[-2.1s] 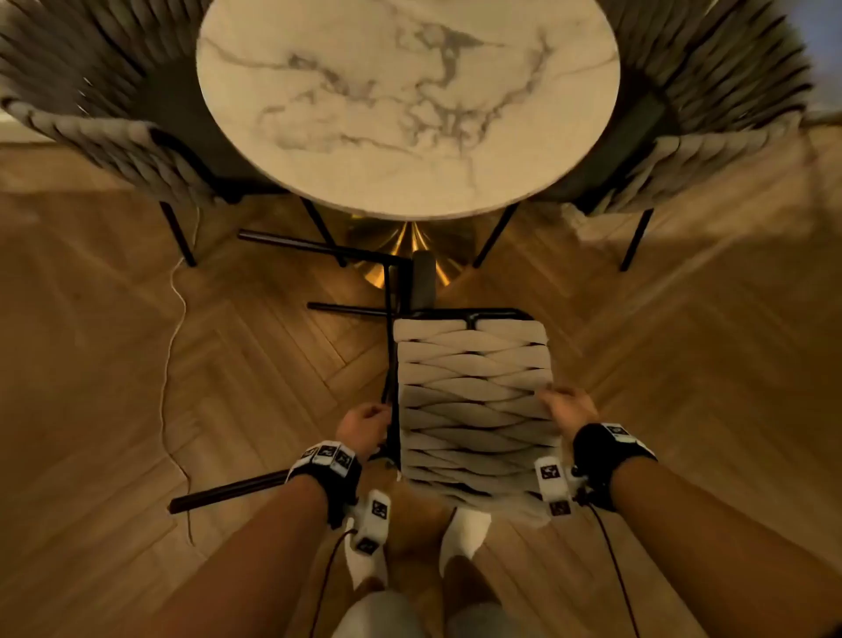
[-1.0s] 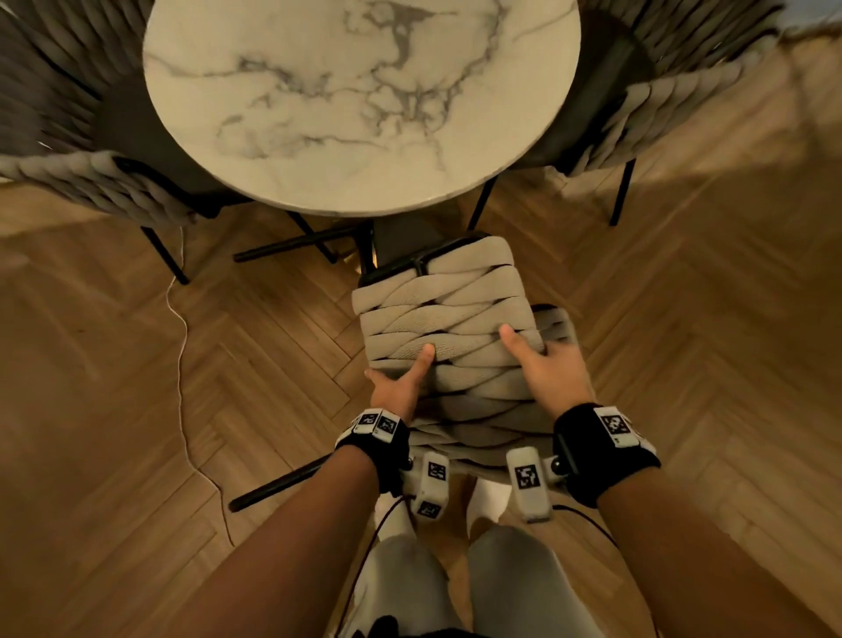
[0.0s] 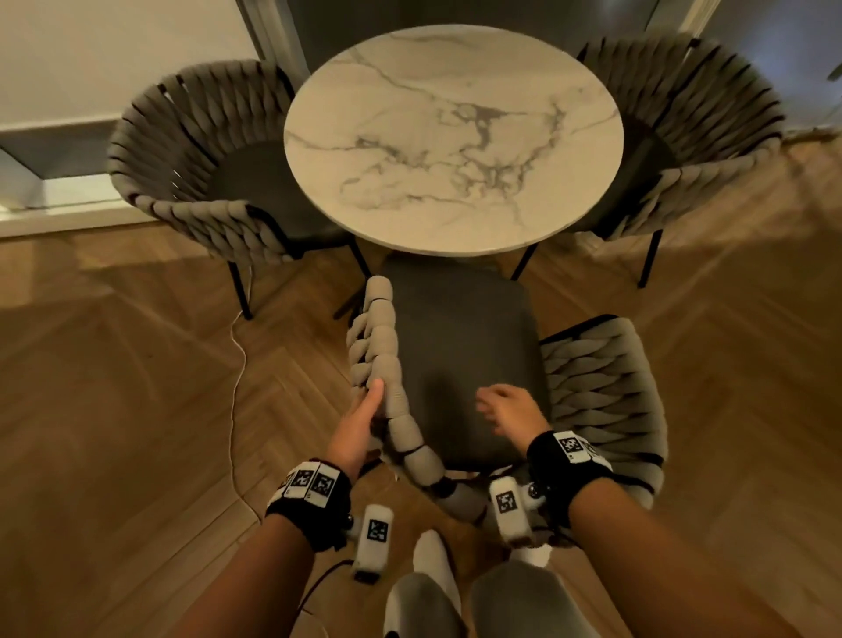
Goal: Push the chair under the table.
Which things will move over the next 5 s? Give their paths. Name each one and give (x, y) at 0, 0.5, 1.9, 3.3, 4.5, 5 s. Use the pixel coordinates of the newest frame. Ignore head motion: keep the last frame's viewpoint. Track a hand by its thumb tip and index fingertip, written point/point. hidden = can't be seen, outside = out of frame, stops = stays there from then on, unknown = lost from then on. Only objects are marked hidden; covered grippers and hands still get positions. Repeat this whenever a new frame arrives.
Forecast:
grey woven armchair: (480, 388) (432, 412) (473, 377) (474, 355) stops
left hand: (375, 381)/(381, 379) (312, 431)/(295, 415) (364, 398)/(349, 396) (354, 380)/(344, 377) (368, 379)/(341, 355) (368, 378)/(327, 377)
right hand: (484, 394)/(480, 403) (562, 463)/(588, 473) (617, 391)/(631, 419) (609, 362)/(623, 385) (616, 364)/(638, 378) (616, 378)/(641, 384)

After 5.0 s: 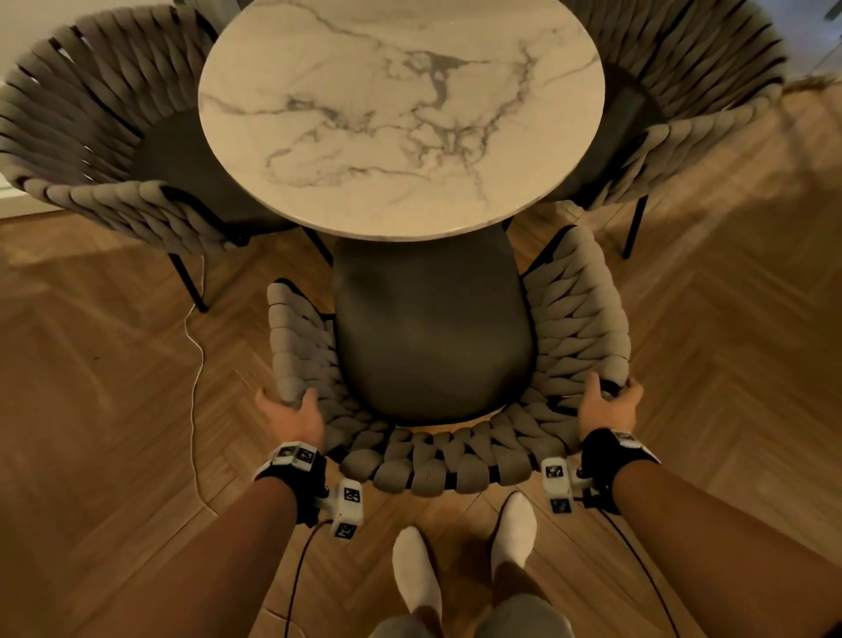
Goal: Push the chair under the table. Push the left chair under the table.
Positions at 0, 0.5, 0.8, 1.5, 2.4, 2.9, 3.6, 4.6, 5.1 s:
grey woven armchair: (138, 145) (138, 145) (138, 145) (138, 145) (138, 145) (138, 145) (138, 145) (120, 104) (112, 98)
left hand: (309, 392)/(262, 393) (298, 395)/(266, 385) (301, 395)/(268, 385) (311, 406)/(268, 388) (265, 487)/(275, 482) (102, 384)/(119, 381) (43, 227)/(59, 228) (97, 185)/(102, 175) (99, 183)/(104, 176)
right hand: (596, 378)/(625, 382) (592, 390)/(621, 392) (595, 388)/(626, 390) (581, 400)/(606, 406) (526, 446)/(528, 439) (251, 313)/(252, 312) (129, 192)/(134, 188) (154, 193)/(156, 184) (137, 182)/(157, 182)

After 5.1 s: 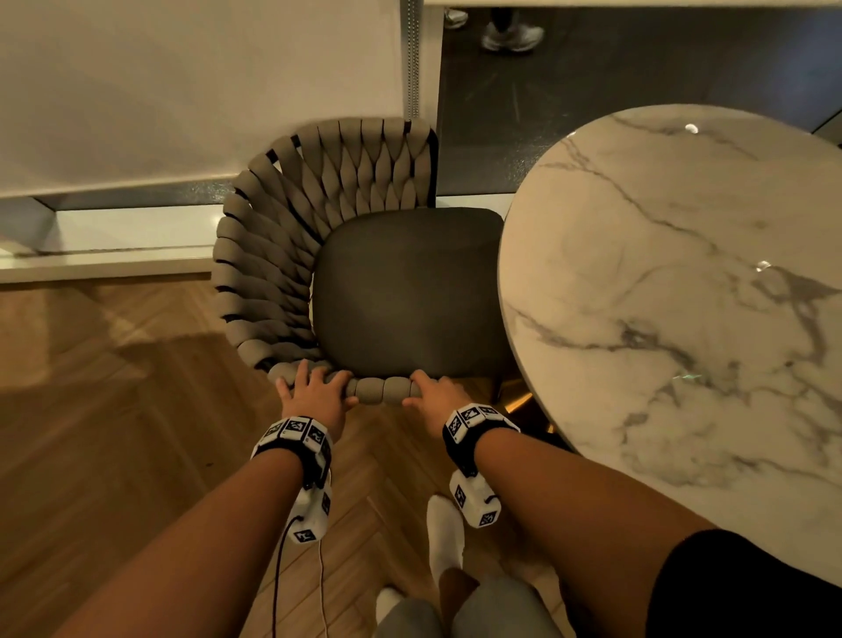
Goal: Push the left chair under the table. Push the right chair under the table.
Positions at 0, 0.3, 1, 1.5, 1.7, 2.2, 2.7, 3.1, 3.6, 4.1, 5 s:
grey woven armchair: (364, 272) (372, 282) (376, 287) (378, 283) (378, 283) (381, 289) (380, 290) (381, 291) (384, 282) stops
left hand: (355, 393)/(348, 371) (365, 409)/(357, 384) (372, 420)/(363, 396) (372, 410)/(364, 387) (372, 409)/(360, 383) (372, 417)/(365, 391) stops
right hand: (406, 399)/(413, 385) (414, 414)/(421, 401) (425, 423)/(432, 406) (422, 418)/(430, 403) (423, 417)/(429, 399) (425, 424)/(432, 408) (427, 422)/(432, 405) (448, 415)/(442, 401) unknown

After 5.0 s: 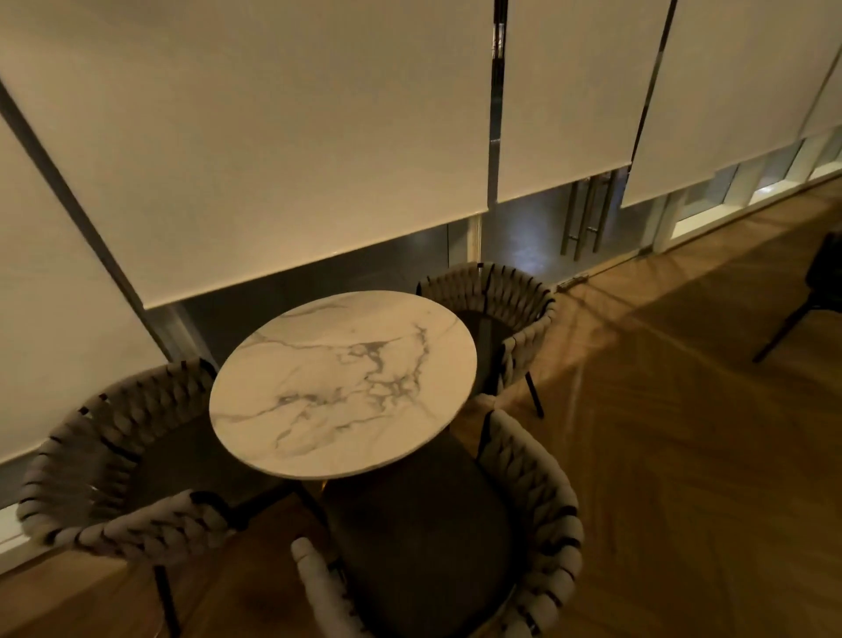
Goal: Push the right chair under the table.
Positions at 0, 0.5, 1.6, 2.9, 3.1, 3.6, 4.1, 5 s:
grey woven armchair: (493, 329) (493, 329) (493, 329) (485, 307) stops

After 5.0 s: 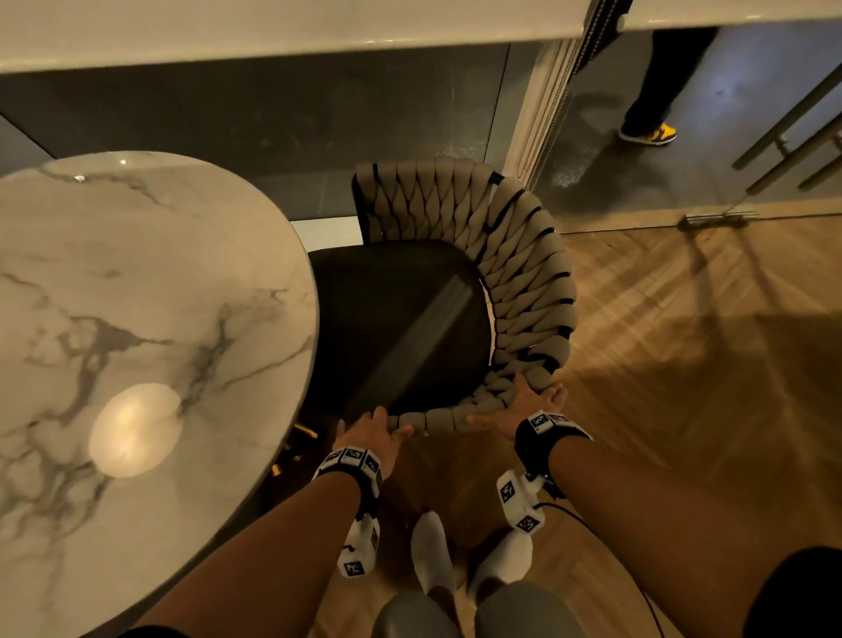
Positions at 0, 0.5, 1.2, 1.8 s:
right hand: (467, 416)/(524, 373) (467, 419)/(519, 376) (464, 404)/(513, 364) (465, 416)/(502, 376)

